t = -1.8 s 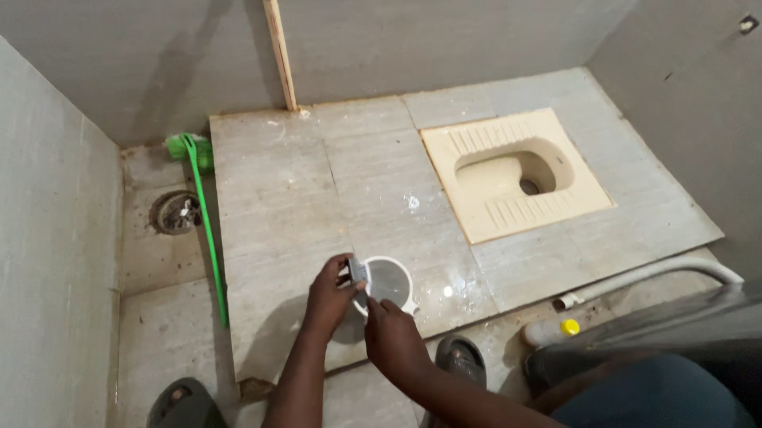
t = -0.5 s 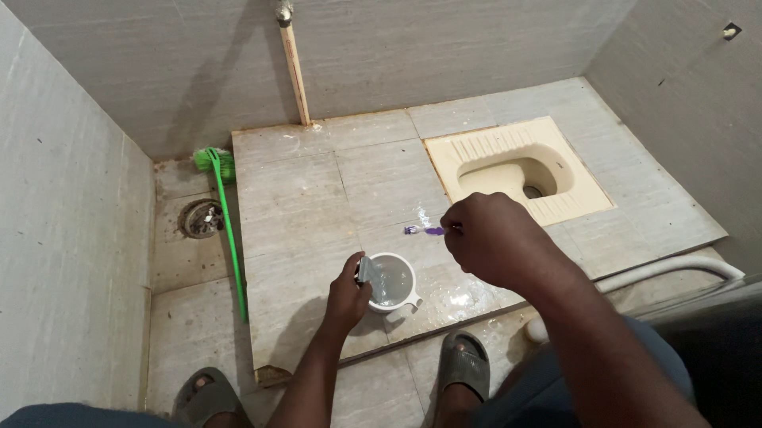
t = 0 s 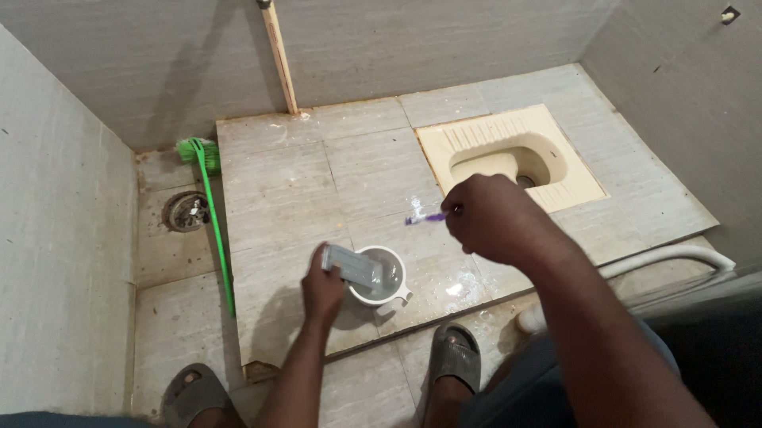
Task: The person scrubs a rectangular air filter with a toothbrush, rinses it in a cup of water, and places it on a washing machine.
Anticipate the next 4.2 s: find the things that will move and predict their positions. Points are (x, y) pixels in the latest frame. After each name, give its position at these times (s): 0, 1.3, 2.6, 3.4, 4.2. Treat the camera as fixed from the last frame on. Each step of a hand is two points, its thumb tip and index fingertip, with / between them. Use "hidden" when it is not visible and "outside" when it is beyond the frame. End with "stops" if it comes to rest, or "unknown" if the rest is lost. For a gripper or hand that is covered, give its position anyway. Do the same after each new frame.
gray rectangular filter: (352, 266) (329, 241) (286, 174) (239, 162) (247, 173)
purple toothbrush: (433, 218) (444, 192) (396, 155) (432, 172) (402, 262)
left hand: (336, 267)/(326, 245) (348, 257)/(360, 256) (256, 151)/(252, 141) (227, 149)/(220, 128) (244, 162)/(237, 138)
right hand: (452, 217)/(447, 220) (467, 195)/(463, 186) (419, 155)/(414, 147) (431, 144)/(438, 151) (410, 251)/(416, 258)

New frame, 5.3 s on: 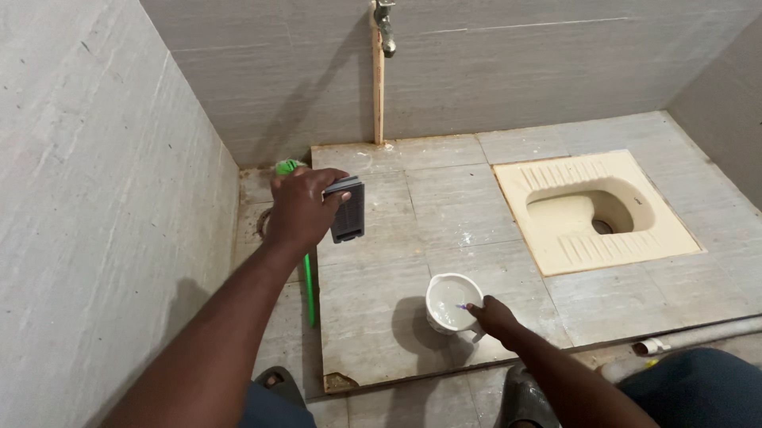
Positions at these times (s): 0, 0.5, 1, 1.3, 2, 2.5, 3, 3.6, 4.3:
gray rectangular filter: (348, 210) (355, 217) (354, 217) (350, 215) (378, 227) (400, 243) (411, 233) (407, 230) (418, 242)
purple toothbrush: (464, 307) (474, 296) (480, 297) (493, 292) (517, 189) (502, 168) (481, 154) (522, 165) (476, 161)
white plastic mug: (455, 306) (460, 300) (466, 309) (463, 301) (481, 206) (472, 195) (460, 180) (500, 193) (457, 192)
left hand: (348, 195)/(346, 178) (360, 202)/(357, 187) (358, 199)/(355, 186) (354, 200)/(352, 186) (384, 209)/(382, 196) (399, 226)/(411, 215) (407, 217)/(407, 211) (410, 211)/(406, 200) (405, 210)/(402, 204)
right hand: (468, 304)/(478, 309) (480, 295)/(487, 302) (485, 291)/(487, 305) (482, 292)/(488, 297) (513, 187)/(521, 190) (487, 177)/(501, 157) (470, 164)/(487, 140) (512, 169)/(529, 159) (468, 174)/(479, 152)

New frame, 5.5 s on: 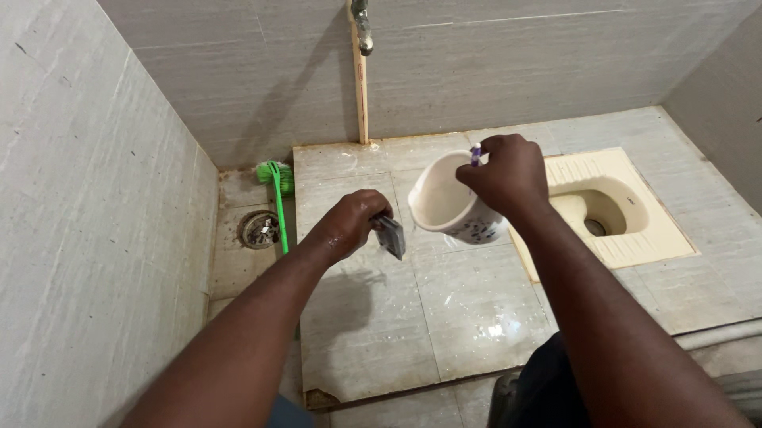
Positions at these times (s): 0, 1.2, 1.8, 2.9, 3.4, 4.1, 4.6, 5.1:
gray rectangular filter: (389, 235) (389, 251) (394, 248) (404, 242) (407, 241) (390, 231) (381, 248) (409, 244)
purple toothbrush: (475, 158) (476, 170) (457, 171) (443, 169) (456, 164) (498, 151) (463, 156) (439, 161)
white plastic mug: (455, 200) (462, 207) (442, 208) (430, 194) (438, 196) (476, 189) (442, 187) (424, 185)
left hand: (371, 218)/(386, 216) (373, 229)/(379, 228) (380, 227)/(388, 224) (371, 220)/(386, 220) (370, 219)/(387, 217) (372, 221)/(377, 213) (379, 219)/(367, 213) (373, 198)/(371, 212)
right hand: (464, 175)/(483, 152) (470, 186)/(478, 162) (453, 186)/(458, 161) (440, 177)/(445, 152) (448, 174)/(458, 149) (491, 168)/(505, 142) (456, 165)/(464, 138) (438, 165)/(440, 143)

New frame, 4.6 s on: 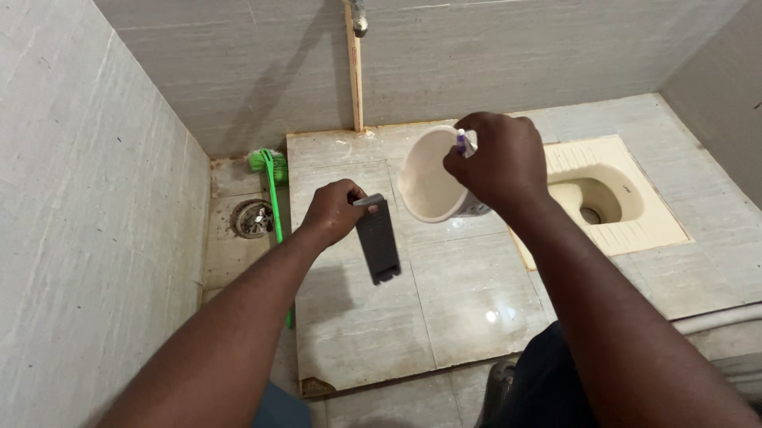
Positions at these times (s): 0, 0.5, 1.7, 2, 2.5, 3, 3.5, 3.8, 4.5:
gray rectangular filter: (377, 239) (406, 235) (393, 211) (376, 202) (348, 201) (352, 220) (402, 225) (403, 231) (396, 235)
purple toothbrush: (461, 144) (439, 149) (447, 156) (460, 155) (513, 131) (525, 138) (437, 163) (425, 159) (449, 142)
white plastic mug: (439, 176) (423, 174) (430, 178) (443, 180) (485, 164) (500, 173) (426, 175) (423, 162) (430, 162)
left hand: (375, 210)/(363, 203) (369, 188)/(367, 202) (345, 169)/(349, 182) (332, 168)/(334, 180) (342, 191)/(331, 183) (342, 216)/(350, 206) (383, 202)/(380, 208) (392, 204)/(386, 205) (378, 214)/(384, 212)
right hand: (453, 154)/(462, 126) (436, 153)/(437, 130) (442, 161)/(438, 139) (452, 160)/(452, 137) (504, 145)/(513, 119) (516, 155)/(530, 127) (439, 163)/(439, 134) (424, 161)/(422, 125) (443, 147)/(447, 121)

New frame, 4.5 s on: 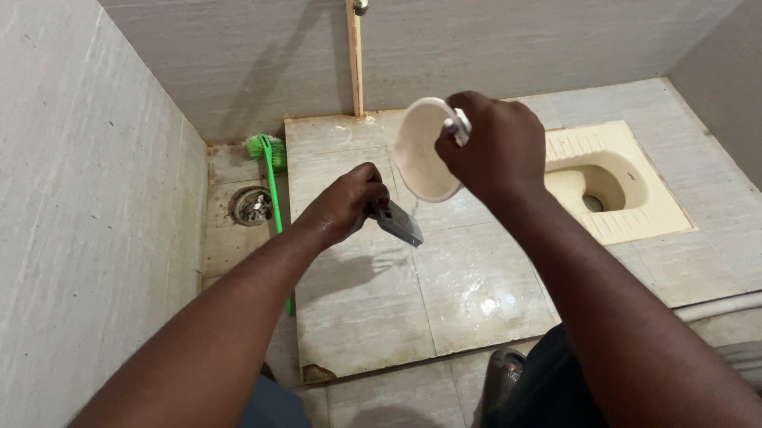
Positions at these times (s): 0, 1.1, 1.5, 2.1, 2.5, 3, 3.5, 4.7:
gray rectangular filter: (398, 222) (373, 223) (374, 213) (350, 211) (309, 186) (284, 177) (314, 184) outside
purple toothbrush: (452, 128) (527, 190) (503, 188) (481, 232) (410, 189) (361, 121) stops
white plastic mug: (432, 149) (559, 245) (556, 238) (462, 241) (387, 179) (349, 79) stops
left hand: (379, 201)/(385, 199) (362, 210)/(367, 198) (375, 208)/(362, 194) (347, 206)/(336, 192) (305, 200)/(293, 193) (282, 202)/(262, 193) (315, 205)/(302, 225) unknown
right hand: (447, 132)/(452, 104) (541, 213)/(550, 201) (520, 201)/(526, 195) (479, 220)/(490, 228) (415, 190)/(417, 192) (376, 171)/(386, 182) (567, 325)/(549, 341) unknown

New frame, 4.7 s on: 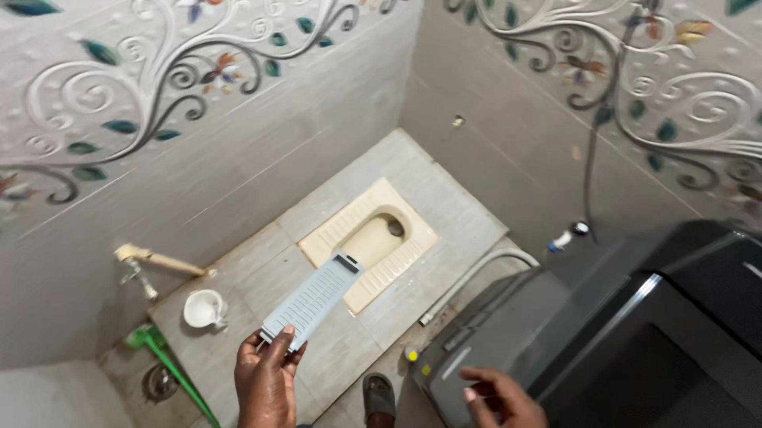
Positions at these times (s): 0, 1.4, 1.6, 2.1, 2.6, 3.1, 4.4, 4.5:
gray rectangular filter: (312, 302) (326, 151) (355, 135) (394, 149) (410, 166) (313, 132) (343, 159) (336, 161)
left hand: (286, 330)/(272, 325) (331, 206)/(333, 193) (345, 189)/(345, 177) (349, 177)/(350, 162) (380, 166)/(370, 148) (300, 132)/(290, 115) (321, 160)/(313, 144) (325, 163)/(320, 146)
right hand: (468, 385)/(469, 375) (540, 417)/(550, 401) (534, 412)/(544, 396) (527, 396)/(536, 381) (468, 355)/(481, 333) (458, 344)/(462, 331) stops

